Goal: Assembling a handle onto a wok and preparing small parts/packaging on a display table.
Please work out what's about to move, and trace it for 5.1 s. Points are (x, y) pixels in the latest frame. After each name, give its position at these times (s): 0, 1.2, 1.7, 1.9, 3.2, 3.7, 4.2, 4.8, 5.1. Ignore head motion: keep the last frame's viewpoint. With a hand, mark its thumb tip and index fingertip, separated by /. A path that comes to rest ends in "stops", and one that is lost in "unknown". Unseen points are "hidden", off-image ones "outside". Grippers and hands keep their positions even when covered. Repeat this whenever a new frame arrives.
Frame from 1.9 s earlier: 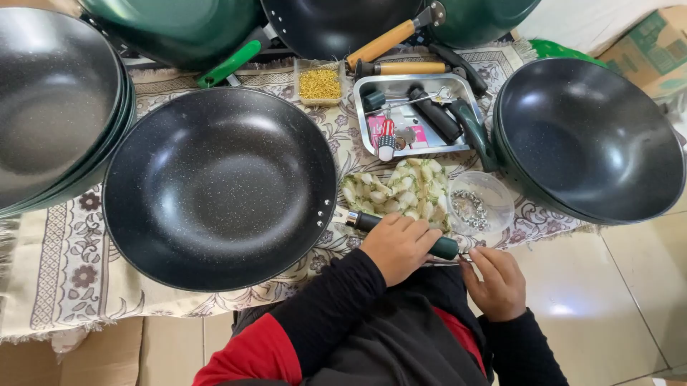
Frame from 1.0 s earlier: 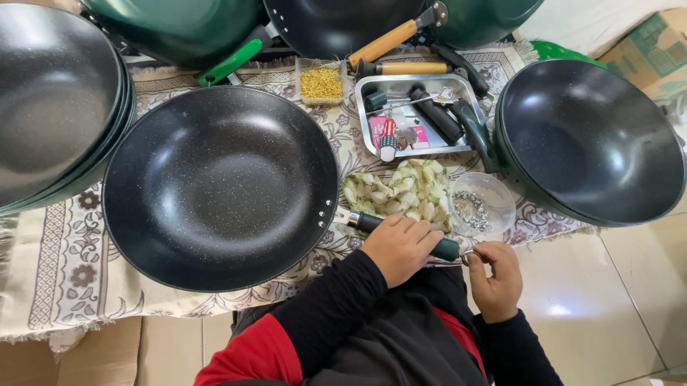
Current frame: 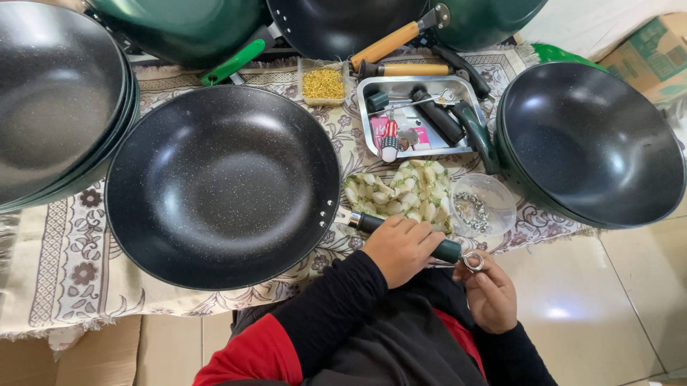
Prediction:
left hand: (439, 254)/(440, 236) (437, 254)/(439, 236) (438, 252)/(439, 235) (437, 253)/(440, 236) (426, 247)/(429, 228) (406, 238)/(403, 219) stops
right hand: (477, 274)/(468, 262) (472, 262)/(468, 256) (461, 265)/(476, 253) (461, 266)/(471, 252) (469, 260)/(465, 251) (470, 259)/(473, 242) (457, 266)/(473, 248) (441, 256)/(447, 233) (445, 250)/(445, 229)

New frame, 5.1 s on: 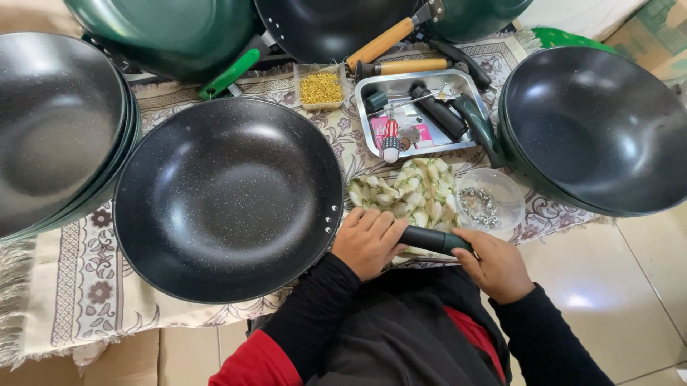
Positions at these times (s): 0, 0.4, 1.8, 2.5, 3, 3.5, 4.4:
right hand: (455, 249)/(453, 228) (449, 239)/(445, 220) (439, 267)/(446, 237) (445, 232)/(442, 245) (440, 263)/(449, 234) (440, 253)/(438, 231) (439, 259)/(444, 237)

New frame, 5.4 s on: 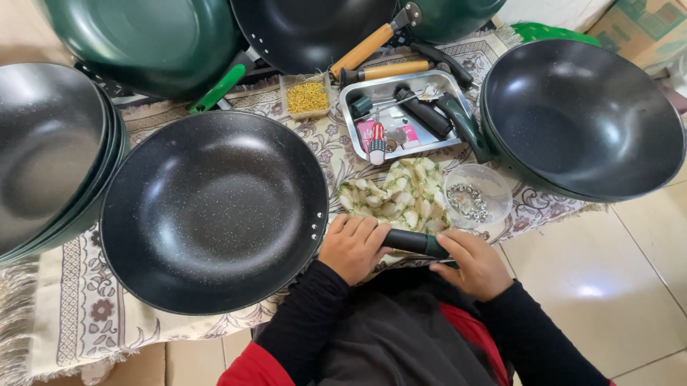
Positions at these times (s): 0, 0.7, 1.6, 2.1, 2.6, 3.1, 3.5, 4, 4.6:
right hand: (432, 264)/(437, 235) (436, 229)/(432, 247) (429, 250)/(426, 237) (438, 250)/(444, 222) (423, 259)/(429, 233) (426, 240)/(419, 240) (427, 266)/(432, 240) (433, 235)/(427, 236) (424, 264)/(427, 239)

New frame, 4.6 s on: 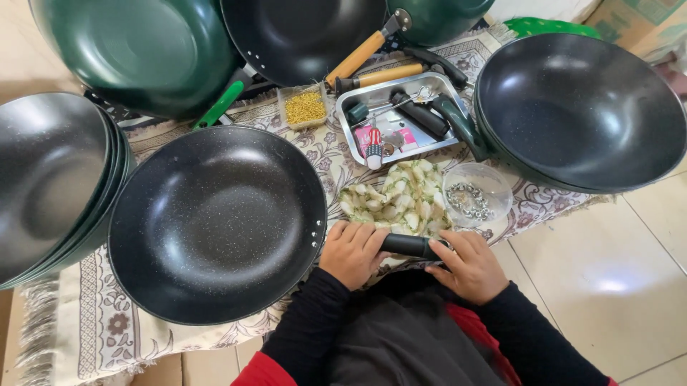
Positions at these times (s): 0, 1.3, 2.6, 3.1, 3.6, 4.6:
metal hanging-ring bolt: (445, 249) hidden hidden hidden (460, 260) hidden
right hand: (426, 265)/(428, 240) (425, 262)/(430, 235) (426, 259)/(427, 236) (424, 267)/(436, 242) (425, 267)/(432, 243) (435, 229)/(426, 225)

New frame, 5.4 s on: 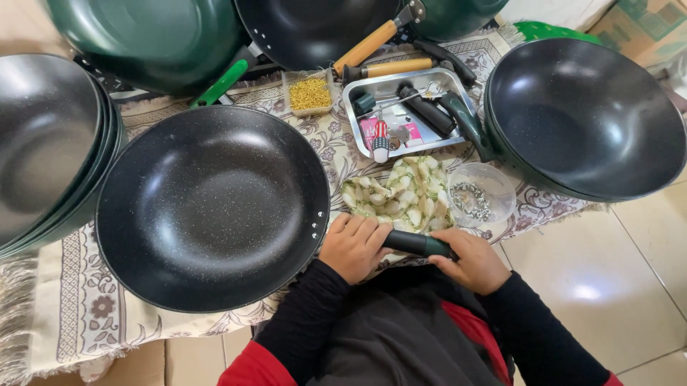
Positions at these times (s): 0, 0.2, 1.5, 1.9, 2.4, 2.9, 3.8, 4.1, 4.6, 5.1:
right hand: (431, 257)/(431, 233) (431, 244)/(425, 237) (434, 241)/(424, 246) (439, 236)/(433, 217) (428, 258)/(432, 234) (436, 235)/(436, 256) (435, 261)/(436, 237) (436, 243)/(431, 236) (440, 234)/(431, 232) (428, 260)/(434, 240)

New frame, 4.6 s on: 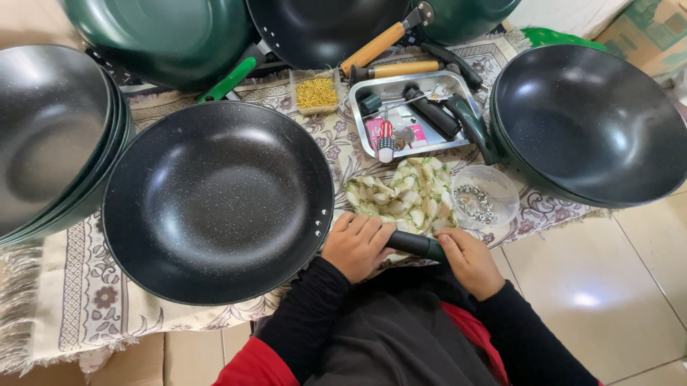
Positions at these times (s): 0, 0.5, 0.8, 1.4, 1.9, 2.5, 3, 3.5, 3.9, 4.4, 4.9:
right hand: (443, 235)/(434, 233) (431, 260)/(437, 240) (430, 261)/(435, 237) (437, 246)/(435, 226) (428, 263)/(436, 239) (429, 258)/(431, 234) (431, 253)/(431, 230) (435, 256)/(440, 243) (441, 256)/(435, 235) (446, 235)/(429, 234) (439, 257)/(435, 236)

